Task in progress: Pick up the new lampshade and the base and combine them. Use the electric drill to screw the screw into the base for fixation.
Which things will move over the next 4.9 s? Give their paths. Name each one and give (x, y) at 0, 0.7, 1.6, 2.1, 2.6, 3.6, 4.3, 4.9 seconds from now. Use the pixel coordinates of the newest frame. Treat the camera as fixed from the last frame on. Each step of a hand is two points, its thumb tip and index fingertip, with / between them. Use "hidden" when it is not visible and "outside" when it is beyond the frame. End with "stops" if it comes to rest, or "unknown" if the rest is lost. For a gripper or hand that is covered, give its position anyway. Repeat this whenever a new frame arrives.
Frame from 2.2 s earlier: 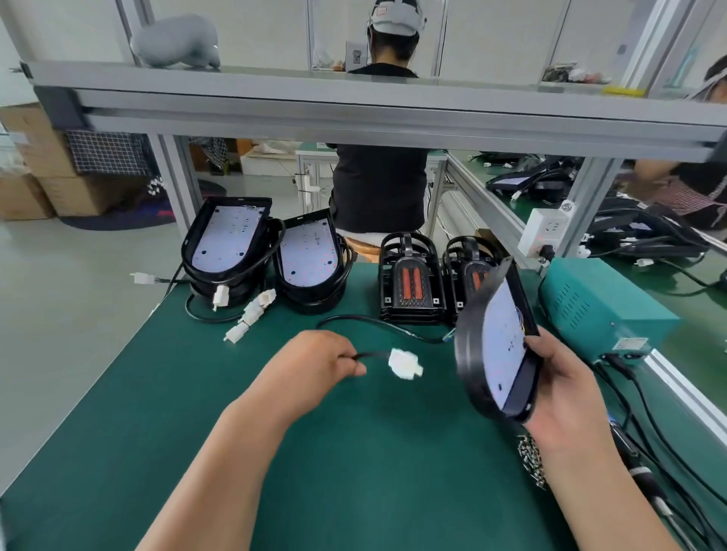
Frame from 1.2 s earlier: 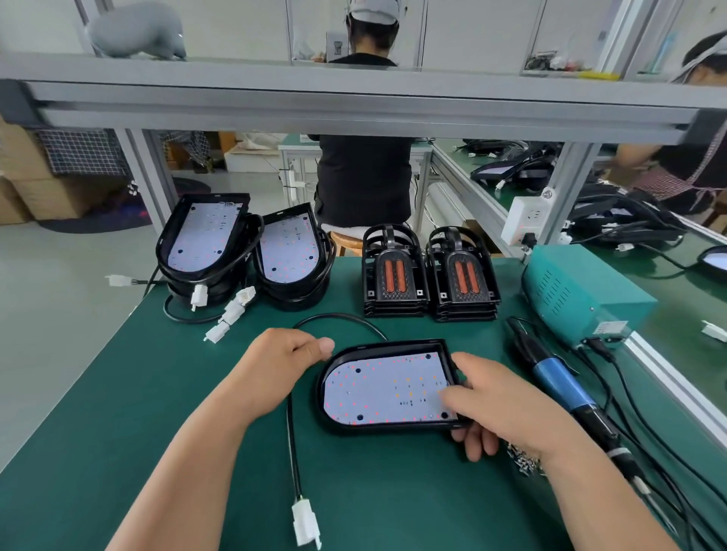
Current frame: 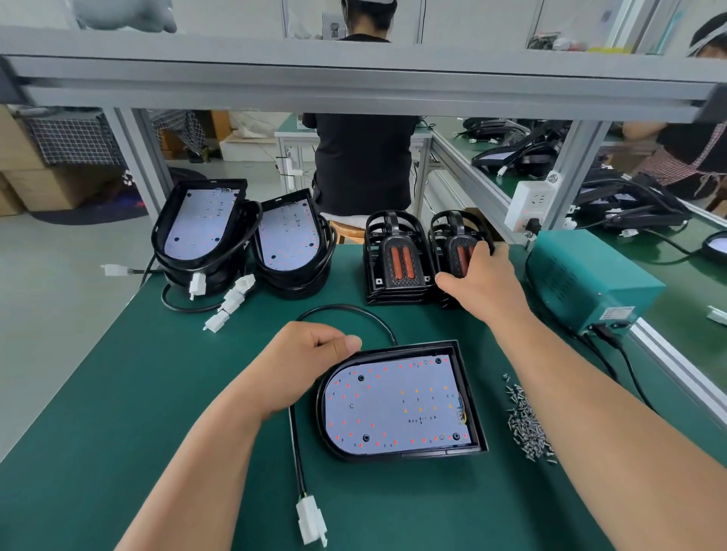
black lampshade frame with orange strips: (458, 252) (477, 240) (426, 378) (409, 400) (407, 401) (414, 398) stops
blue and black electric screwdriver: (570, 373) (570, 373) (570, 373) (570, 373) (570, 373) (577, 363) (570, 343) (575, 347)
handful of small silver screws: hidden hidden hidden hidden hidden (305, 340) (341, 340) (384, 339)
left hand: (358, 340)/(314, 359) (359, 339)/(316, 362) (356, 333)/(319, 363) (358, 335)/(333, 370) (363, 340)/(342, 370) (319, 323)/(331, 323) (340, 327)/(348, 334) (396, 322)/(410, 330)
right hand: (440, 278)/(475, 261) (471, 258)/(477, 246) (472, 436)/(444, 352) (461, 444)/(415, 373) (437, 432)/(409, 371) (562, 368)/(584, 372) (555, 322)/(538, 331) (562, 319)/(531, 331)

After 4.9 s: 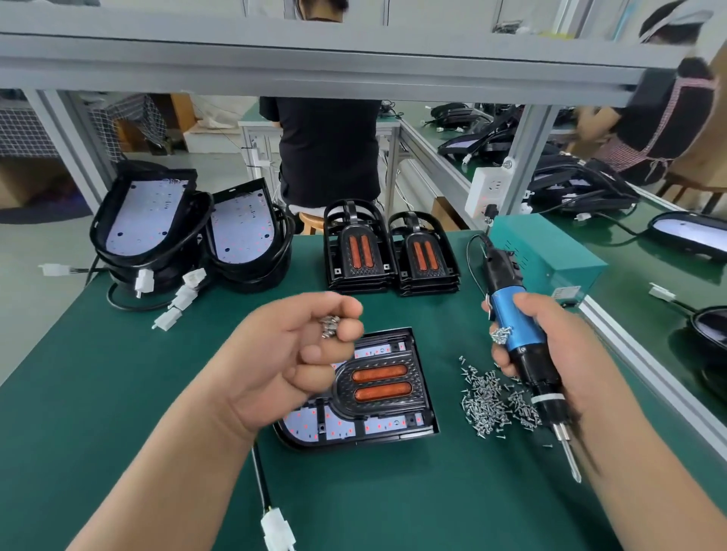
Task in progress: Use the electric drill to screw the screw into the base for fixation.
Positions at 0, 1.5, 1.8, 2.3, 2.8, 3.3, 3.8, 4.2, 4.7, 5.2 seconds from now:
black lamp base with LED board and cable: (358, 393) (358, 393) (358, 393) (358, 393) (358, 393) (356, 391) (370, 416) stops
black lampshade frame with orange strips: (368, 385) (368, 385) (368, 385) (368, 385) (368, 385) (367, 387) (382, 410) stops
blue and black electric screwdriver: (519, 326) (491, 369) (501, 367) (532, 292) (528, 249) (476, 279) (470, 292) (473, 288) (456, 277) (458, 276)
handful of small silver screws: (329, 327) hidden hidden (405, 356) (287, 314) (286, 325) (303, 345) (315, 343) hidden hidden
left hand: (342, 310)/(355, 318) (477, 373)/(485, 406) (475, 379)/(487, 399) (413, 341)/(424, 349) (298, 291)/(316, 300) (301, 300)/(321, 308) (321, 329)/(343, 329) (330, 334)/(353, 334) (344, 332)/(352, 331) (347, 339)/(355, 337)
right hand: (510, 300)/(484, 313) (483, 348)/(465, 361) (492, 337)/(462, 359) (531, 261)/(496, 270) (535, 211)/(514, 229) (477, 248)/(469, 261) (480, 261)/(463, 273) (480, 258)/(477, 267) (467, 249)/(458, 257) (457, 251)/(460, 254)

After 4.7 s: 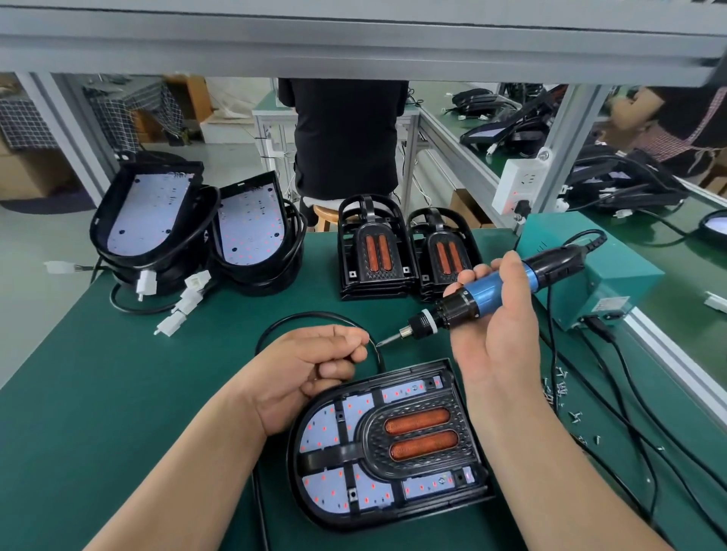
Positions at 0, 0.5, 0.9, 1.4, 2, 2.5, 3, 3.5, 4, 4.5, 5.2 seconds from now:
black lamp base with LED board and cable: (389, 446) (389, 446) (389, 446) (389, 446) (389, 446) (388, 447) (391, 445) (391, 444) (391, 443) (394, 448) (396, 482)
black lampshade frame with orange strips: (401, 437) (401, 437) (401, 437) (401, 437) (401, 437) (401, 439) (403, 436) (404, 435) (403, 433) (407, 435) (410, 472)
blue and black electric screwdriver: (491, 291) (493, 291) (491, 290) (490, 287) (488, 297) (545, 282) (552, 275) (542, 280) (535, 277) (524, 273) (550, 286)
small silver screw: (373, 344) (370, 344) (369, 345) (371, 345) (374, 344) (411, 341) (431, 377) (432, 379) (430, 382) (433, 389) hidden
left hand: (359, 347)/(368, 345) (363, 354)/(371, 353) (364, 356)/(370, 353) (363, 358)/(370, 351) (367, 355)/(373, 345) (377, 357)/(380, 371) (387, 374)/(375, 388) (389, 376)/(376, 388) (388, 374)/(375, 387) (391, 377)/(373, 395) (396, 379)/(386, 387)
right hand: (502, 256)/(490, 263) (491, 258)/(493, 261) (488, 257)/(490, 261) (489, 252)/(490, 257) (498, 258)/(484, 268) (548, 240)/(538, 253) (545, 237)/(542, 235) (532, 242)/(530, 230) (503, 252)/(507, 232) (486, 252)/(495, 251) (533, 248)/(525, 234)

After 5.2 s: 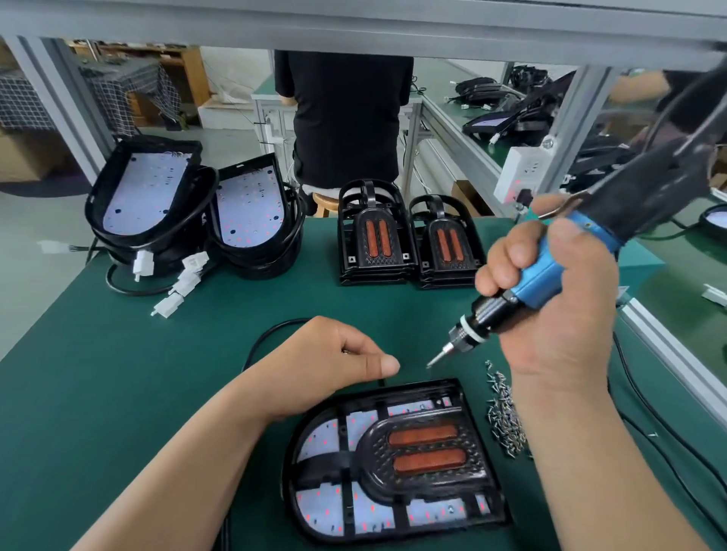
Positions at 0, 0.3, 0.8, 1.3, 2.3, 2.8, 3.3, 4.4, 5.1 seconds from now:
black lamp base with LED board and cable: (393, 461) (396, 479) (396, 479) (396, 479) (396, 479) (396, 479) (398, 483) (386, 427) (387, 429)
black lampshade frame with orange strips: (407, 452) (410, 473) (410, 473) (410, 473) (410, 473) (410, 473) (411, 475) (395, 416) (397, 416)
blue and black electric screwdriver: (552, 268) (554, 274) (527, 286) (520, 285) (513, 279) (526, 285) (517, 275) (441, 296) (447, 295)
small silver screw: hidden hidden hidden (389, 343) (390, 344) (392, 330) (375, 363) (336, 404) (343, 405)
left hand: (395, 362)/(384, 369) (357, 347)/(382, 346) (382, 332)/(394, 344) (385, 345)/(398, 351) (388, 360)/(393, 345) (373, 356)/(375, 370) (364, 411)/(367, 414) (361, 359)/(362, 377) (367, 359)/(364, 373)
right hand: (537, 229)/(529, 215) (557, 232)/(549, 222) (531, 248)/(528, 249) (525, 247)/(521, 255) (519, 240)/(518, 248) (536, 243)/(524, 258) (524, 227)/(512, 233) (403, 277)/(408, 255) (406, 287)/(410, 260)

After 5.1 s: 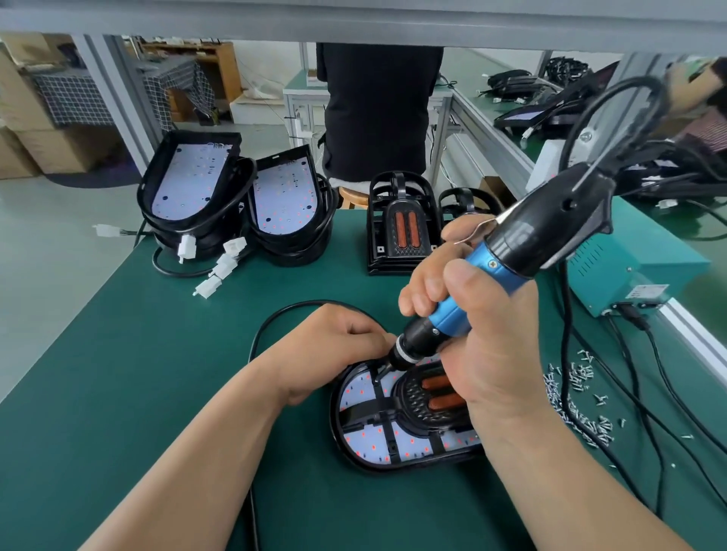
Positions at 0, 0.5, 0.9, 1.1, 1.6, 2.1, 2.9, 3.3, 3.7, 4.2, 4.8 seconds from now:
black lamp base with LED board and cable: (413, 411) (427, 407) (427, 407) (427, 407) (427, 407) (427, 407) (427, 407) (427, 407) (427, 407) (425, 400) (415, 383)
black lampshade frame with orange strips: (424, 400) (441, 398) (441, 398) (441, 398) (441, 398) (441, 398) (441, 398) (441, 398) (441, 398) (438, 392) (425, 378)
blue and black electric screwdriver: (482, 279) (537, 280) (530, 281) (531, 280) (534, 278) (529, 278) (525, 278) (517, 274) (536, 275) (540, 274) (529, 300)
small silver screw: hidden hidden hidden hidden (395, 328) (395, 330) (396, 331) (393, 327) (399, 318) (403, 328) (400, 402)
left hand: (395, 344)/(392, 357) (370, 317)/(381, 320) (378, 314)/(393, 323) (379, 330)/(398, 327) (387, 329)/(392, 337) (388, 339)/(401, 335) (394, 345)/(396, 334) (388, 338)/(391, 328) (380, 321)/(389, 334) (385, 360)/(385, 359) (381, 341)/(379, 345)
right hand: (440, 271)/(446, 245) (547, 239)/(540, 237) (542, 242)/(537, 240) unknown

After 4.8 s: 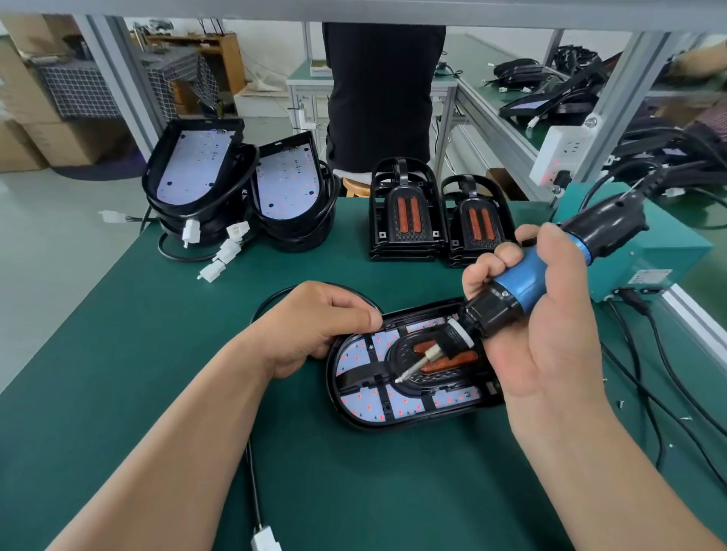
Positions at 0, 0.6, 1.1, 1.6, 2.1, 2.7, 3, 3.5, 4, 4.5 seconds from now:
black lampshade frame with orange strips: (424, 359) (411, 360) (409, 362) (408, 362) (405, 363) (404, 366) (429, 368) stops
blue and black electric screwdriver: (527, 279) (502, 295) (496, 296) (498, 296) (509, 298) (510, 296) (543, 286) (543, 278) (538, 270) (535, 261)
small silver screw: (399, 381) (390, 402) (388, 408) (387, 409) (388, 411) (389, 411) hidden hidden hidden hidden
left hand: (381, 322)/(379, 328) (381, 323)/(379, 326) (381, 325)/(379, 329) (381, 324)/(379, 327) (383, 323)/(379, 330) (387, 327)/(382, 332) (343, 302)/(364, 298) (357, 283)/(369, 299) (358, 298)/(372, 300) (363, 308)/(378, 301)
right hand: (529, 230)/(517, 239) (499, 249)/(494, 251) (488, 253)/(485, 256) (479, 260)/(475, 247) (457, 299)/(468, 271) (463, 296)/(465, 252) (538, 244)/(538, 225) (542, 238)/(543, 229) (540, 228)/(541, 224) (540, 218)/(539, 225)

